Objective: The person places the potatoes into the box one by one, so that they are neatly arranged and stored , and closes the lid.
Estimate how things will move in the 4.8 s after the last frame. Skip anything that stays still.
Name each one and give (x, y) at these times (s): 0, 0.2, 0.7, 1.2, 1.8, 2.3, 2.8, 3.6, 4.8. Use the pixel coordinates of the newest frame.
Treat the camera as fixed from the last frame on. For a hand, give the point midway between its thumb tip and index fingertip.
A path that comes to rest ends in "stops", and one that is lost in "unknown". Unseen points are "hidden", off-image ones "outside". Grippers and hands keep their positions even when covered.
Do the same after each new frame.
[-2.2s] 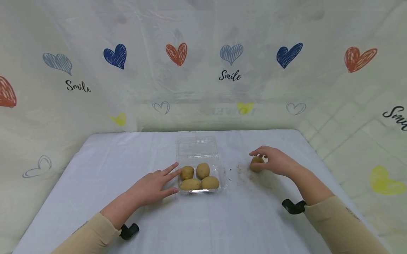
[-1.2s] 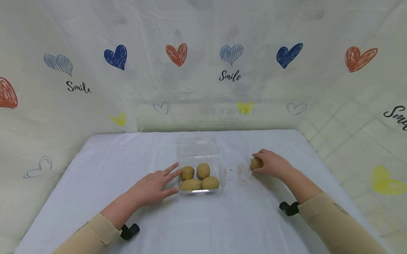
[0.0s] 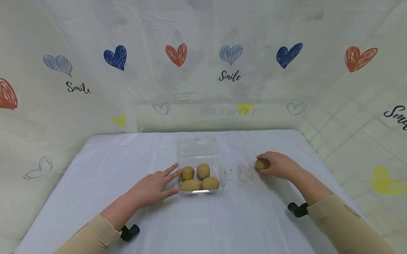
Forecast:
round brown potato: (262, 165) (263, 165) (254, 164) (235, 162) (217, 164) (215, 167) stops
right hand: (264, 166) (266, 166) (257, 165) (239, 163) (221, 166) (218, 169) (217, 171) (218, 171) (221, 165)

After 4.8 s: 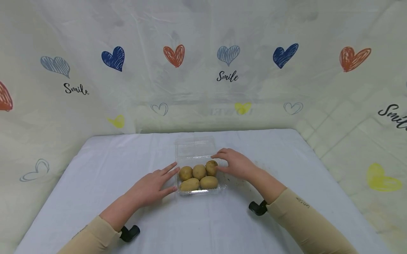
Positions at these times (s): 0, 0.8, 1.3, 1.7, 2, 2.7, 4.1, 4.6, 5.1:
left hand: (183, 179) (179, 164) (179, 161) (183, 161) (182, 159) (179, 159) (177, 173) (180, 178) (182, 181)
right hand: (219, 165) (225, 157) (224, 158) (223, 158) (223, 158) (227, 157) (230, 170) (228, 176) (228, 174)

